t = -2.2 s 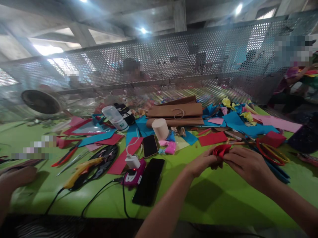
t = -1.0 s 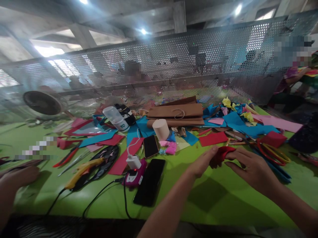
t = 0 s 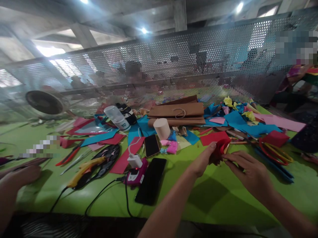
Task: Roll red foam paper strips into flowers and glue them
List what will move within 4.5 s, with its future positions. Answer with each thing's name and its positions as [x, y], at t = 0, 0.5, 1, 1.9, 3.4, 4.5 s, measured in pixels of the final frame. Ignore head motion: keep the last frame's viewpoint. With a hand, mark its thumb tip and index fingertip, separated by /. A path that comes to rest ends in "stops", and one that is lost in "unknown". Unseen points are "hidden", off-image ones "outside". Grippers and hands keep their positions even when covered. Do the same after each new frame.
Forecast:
red foam paper flower: [220, 150] [221, 151] [221, 151] [222, 150] [228, 153] [225, 150]
left hand: [216, 142]/[224, 147] [217, 143]/[225, 148] [216, 143]/[224, 147] [217, 144]/[224, 147] [231, 167]/[233, 151] [229, 158]/[228, 145]
right hand: [229, 160]/[223, 158] [227, 162]/[222, 158] [231, 163]/[225, 159] [231, 164]/[225, 159] [228, 151]/[227, 148] [231, 156]/[230, 155]

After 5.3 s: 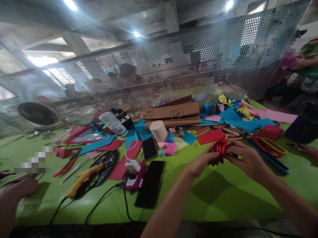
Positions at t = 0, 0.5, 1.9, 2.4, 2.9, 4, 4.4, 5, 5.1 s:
left hand: [221, 154]/[223, 146] [222, 155]/[224, 146] [224, 156]/[226, 147] [220, 154]/[222, 145] [219, 149]/[223, 149] [219, 149]/[220, 140] [217, 148]/[222, 141] [217, 150]/[221, 137] [217, 151]/[221, 136]
right hand: [224, 154]/[224, 159] [223, 161]/[219, 157] [224, 158]/[220, 160] [225, 158]/[224, 156] [224, 158]/[222, 161] [232, 156]/[232, 155] [230, 157]/[230, 157] [227, 161]/[222, 154] [227, 161]/[222, 153]

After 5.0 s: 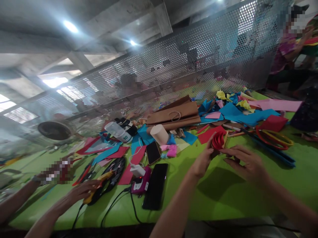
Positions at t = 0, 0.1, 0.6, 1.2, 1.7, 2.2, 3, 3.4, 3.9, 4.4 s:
red foam paper flower: [219, 141] [219, 140] [219, 141] [219, 143] [221, 143] [225, 144] [226, 142] [227, 145] [220, 146] [216, 145]
left hand: [215, 148]/[219, 134] [216, 150]/[219, 134] [217, 150]/[218, 135] [218, 148]/[217, 136] [221, 149]/[218, 136] [220, 147]/[221, 135] [219, 147]/[218, 135] [227, 150]/[226, 138] [224, 150]/[224, 142] [221, 147]/[221, 139]

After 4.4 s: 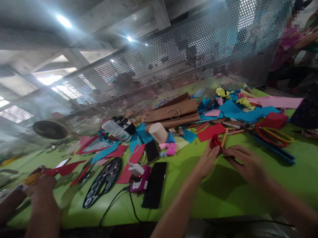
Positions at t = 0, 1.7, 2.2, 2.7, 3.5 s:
red foam paper flower: [216, 143] [226, 149] [223, 148] [222, 147] [222, 149]
pink hot glue gun: [312, 135] [312, 135] [291, 152] [283, 160] [260, 154]
left hand: [221, 145]/[220, 137] [228, 154]/[230, 140] [226, 151]/[228, 140] stops

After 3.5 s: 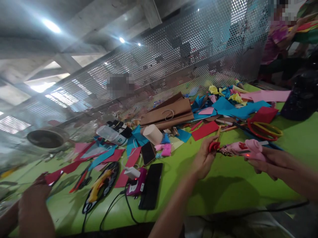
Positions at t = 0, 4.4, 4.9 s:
red foam paper flower: [214, 147] [211, 144] [205, 143]
left hand: [216, 151]/[217, 138] [212, 146]/[213, 136] [207, 146]/[210, 132]

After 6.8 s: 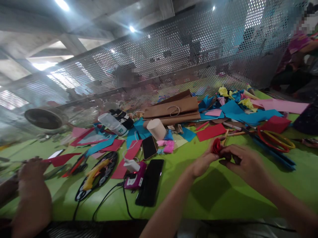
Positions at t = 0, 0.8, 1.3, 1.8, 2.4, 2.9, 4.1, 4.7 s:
red foam paper flower: [217, 147] [218, 148] [219, 149] [219, 149] [219, 148] [220, 148] [219, 146] [211, 143]
left hand: [222, 160]/[226, 137] [222, 160]/[226, 139] [222, 162]/[227, 140] [221, 162]/[227, 140] [224, 158]/[224, 138] [224, 158]/[225, 138] [222, 150]/[223, 136] [214, 158]/[214, 141]
right hand: [222, 159]/[219, 157] [223, 158]/[220, 157] [224, 159]/[224, 161] [223, 158]/[224, 161] [224, 162]/[224, 157] [224, 159]/[224, 155] [222, 160]/[222, 153] [238, 150]/[237, 149]

